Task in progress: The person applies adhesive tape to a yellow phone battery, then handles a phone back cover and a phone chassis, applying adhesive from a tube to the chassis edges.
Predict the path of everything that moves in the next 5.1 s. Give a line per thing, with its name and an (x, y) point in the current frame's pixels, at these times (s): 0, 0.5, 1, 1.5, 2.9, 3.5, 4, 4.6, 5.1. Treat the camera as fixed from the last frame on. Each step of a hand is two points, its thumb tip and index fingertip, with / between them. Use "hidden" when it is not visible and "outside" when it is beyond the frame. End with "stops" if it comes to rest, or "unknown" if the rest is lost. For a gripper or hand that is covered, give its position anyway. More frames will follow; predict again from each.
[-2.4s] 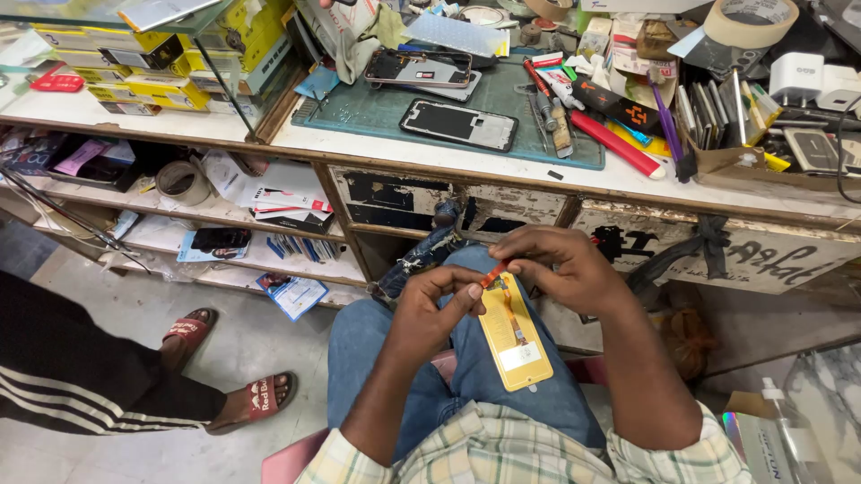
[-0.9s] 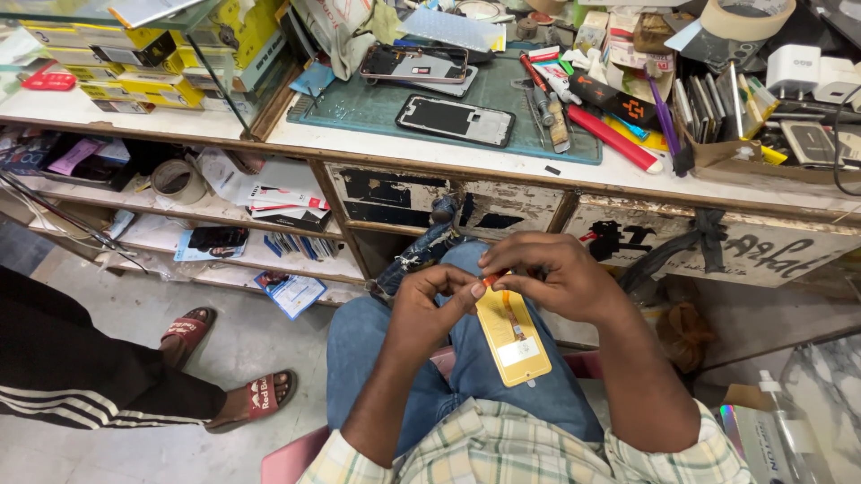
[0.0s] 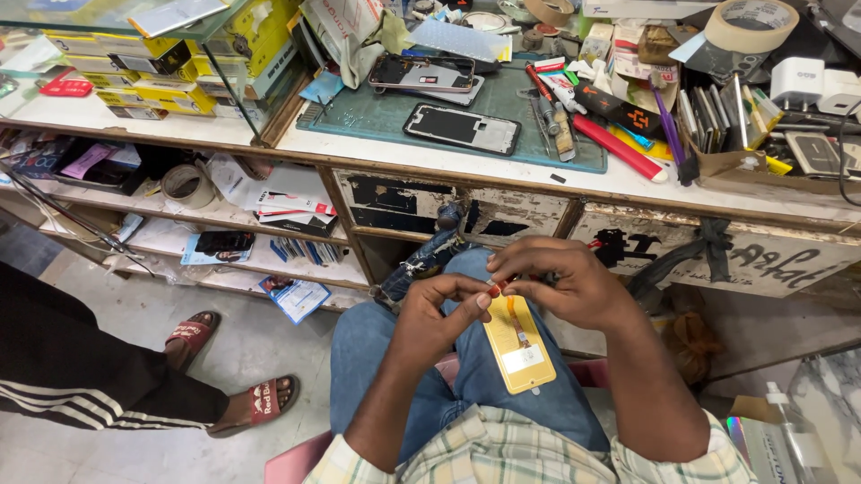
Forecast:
thin red tape roll: (494, 289) (495, 281) (476, 257) (473, 259) (458, 257) (459, 258) (462, 258) (462, 255) (455, 253)
left hand: (486, 299)/(492, 292) (484, 299)/(492, 291) (486, 290)/(489, 262) stops
right hand: (511, 292)/(500, 278) (516, 284)/(504, 273) (507, 273)/(506, 246) (500, 284)/(503, 257) (499, 277)/(501, 268) (795, 128)/(816, 96) (506, 240)/(499, 223) (502, 271)/(524, 255) (498, 275)/(517, 269)

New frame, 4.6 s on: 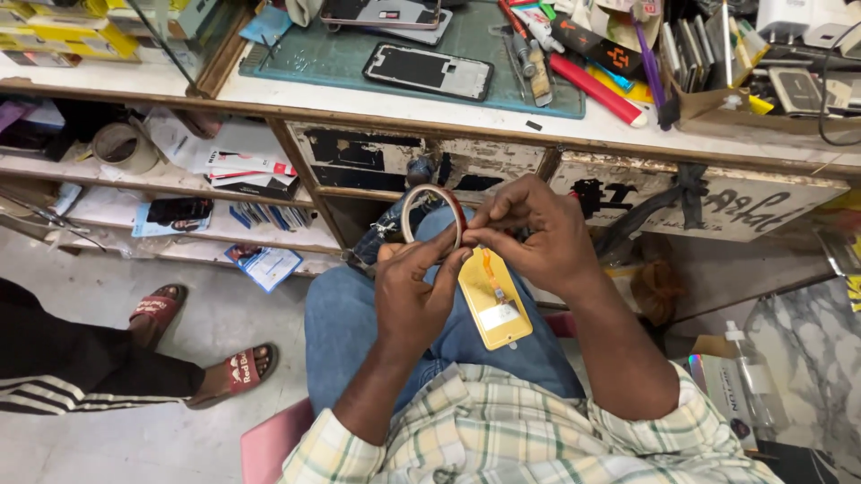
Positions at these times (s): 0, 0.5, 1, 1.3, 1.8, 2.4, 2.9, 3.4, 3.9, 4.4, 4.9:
thin red tape roll: (432, 216) (424, 214) (424, 212) (423, 211) (423, 214) (426, 221) (447, 224) (388, 219) (428, 225) (438, 229) (468, 240)
left hand: (466, 254)/(460, 223) (466, 249)/(459, 222) (462, 250)/(455, 223) (463, 250)/(458, 224) (462, 251)/(460, 223) (465, 254)/(464, 224) (468, 263)/(472, 244) (417, 230)/(408, 228) (451, 259)/(446, 248) (465, 267)/(459, 252) (489, 282)/(485, 271)
right hand: (476, 232)/(499, 214) (472, 237)/(493, 229) (470, 236)/(496, 223) (472, 237)/(487, 229) (471, 239)/(473, 210) (474, 241)/(482, 225) (492, 225)/(502, 210) (554, 206)/(558, 209) (493, 229)/(494, 209) (504, 229)/(510, 221) (581, 251)/(591, 252)

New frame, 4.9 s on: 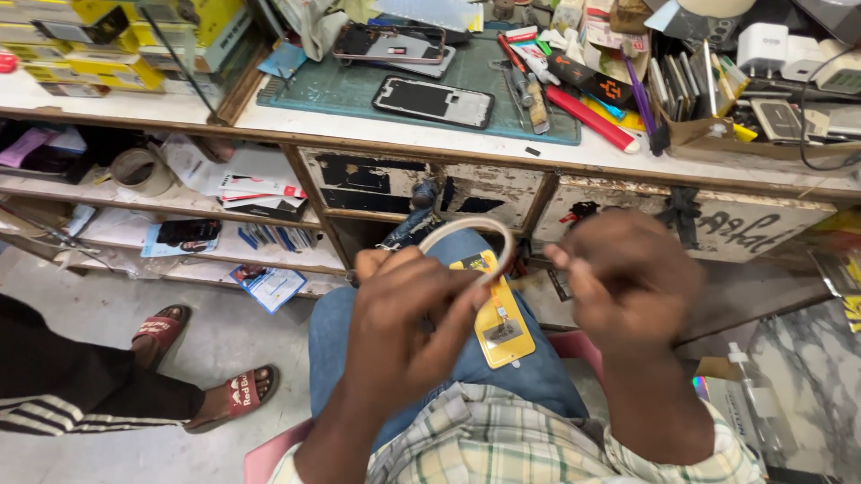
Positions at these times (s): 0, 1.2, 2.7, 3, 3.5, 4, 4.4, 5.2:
thin red tape roll: (465, 253) hidden hidden hidden (498, 80) stops
short amber tape strip: hidden hidden hidden outside outside outside outside (517, 213)
right hand: (569, 263)/(578, 264) (708, 401)/(715, 399) (775, 4)/outside (772, 14)/outside (774, 14)/outside (741, 29)/outside (731, 35)/outside (553, 224)/(543, 208)

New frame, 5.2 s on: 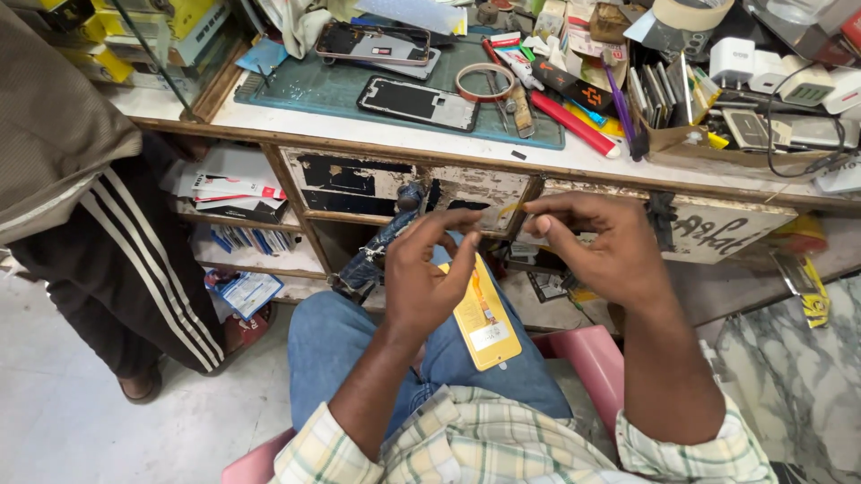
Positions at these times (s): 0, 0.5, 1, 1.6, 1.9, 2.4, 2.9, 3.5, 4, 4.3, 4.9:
short amber tape strip: (507, 211) (512, 234) (513, 244) (514, 248) (504, 239) (490, 245) (491, 247) (504, 280) (509, 309) (506, 313) (507, 321)
left hand: (475, 236)/(475, 215) (486, 259)/(484, 244) (491, 265)/(494, 253) (488, 268)/(494, 257) (460, 246)/(462, 244) (456, 250)/(479, 268) (466, 257)/(476, 264) (487, 289)/(487, 288) (489, 318)/(483, 311) (485, 323)/(484, 316) (481, 334)/(490, 320)
right hand: (542, 222)/(532, 206) (541, 230)/(529, 227) (539, 238)/(530, 240) (536, 241)/(528, 243) (527, 236)/(518, 230) (513, 254)/(507, 243) (519, 256)/(512, 242) (537, 257)/(533, 245) (534, 275)/(513, 287) (534, 287)/(516, 289) (532, 287)/(509, 277)

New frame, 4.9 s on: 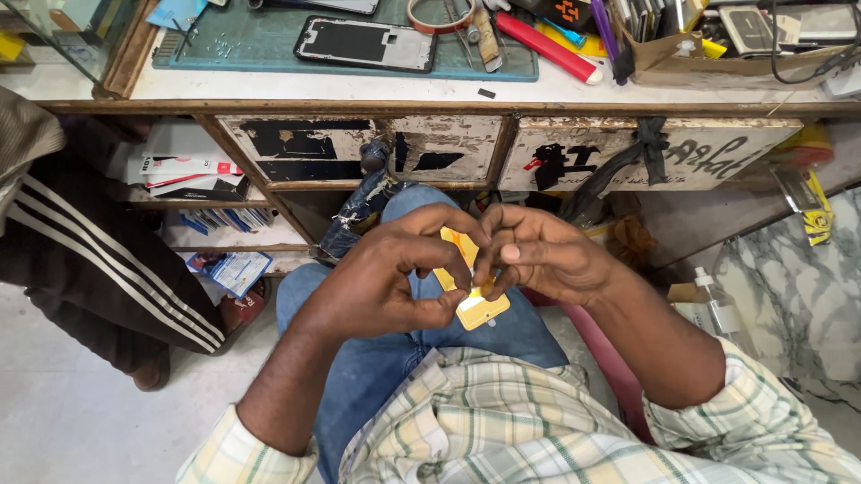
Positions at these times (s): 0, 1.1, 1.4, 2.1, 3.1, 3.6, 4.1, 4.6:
short amber tape strip: (482, 289) (481, 284) (460, 255) (427, 211) (434, 222) (439, 228) stops
left hand: (451, 308)/(460, 292) (448, 302)/(450, 282) (430, 266)/(431, 253) (404, 219)/(403, 214) (409, 232)/(410, 226) (416, 232)/(413, 228) stops
right hand: (508, 248)/(483, 239) (511, 275)/(498, 239) (489, 248)/(479, 221) (444, 204)/(435, 180) (453, 220)/(446, 193) (458, 222)/(451, 195) (460, 221)/(454, 194) (463, 221)/(457, 191)

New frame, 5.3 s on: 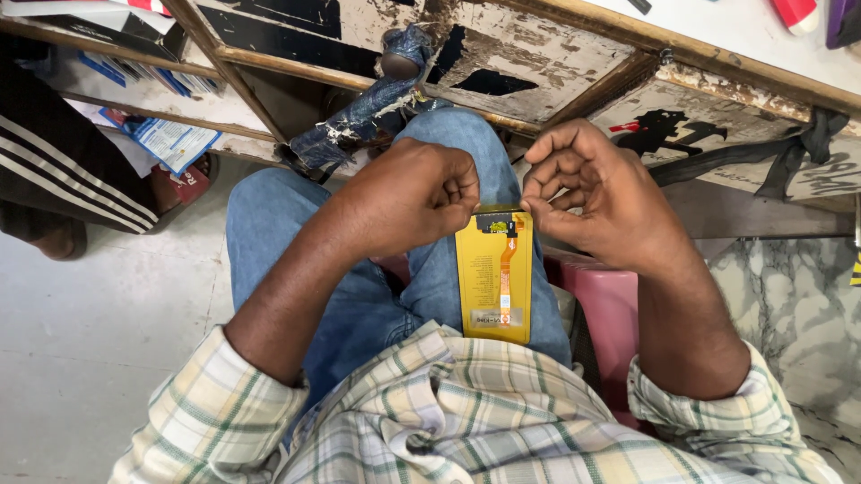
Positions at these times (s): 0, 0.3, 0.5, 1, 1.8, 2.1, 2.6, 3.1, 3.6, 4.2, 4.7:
right hand: (528, 206)/(532, 159) (528, 207)/(535, 159) (529, 204)/(540, 155) (529, 205)/(542, 156) (530, 206)/(539, 159) (530, 208)/(540, 158) (529, 208)/(543, 152) (530, 209)/(542, 155) (531, 209)/(535, 151) (538, 207)/(523, 156) (537, 209)/(520, 175)

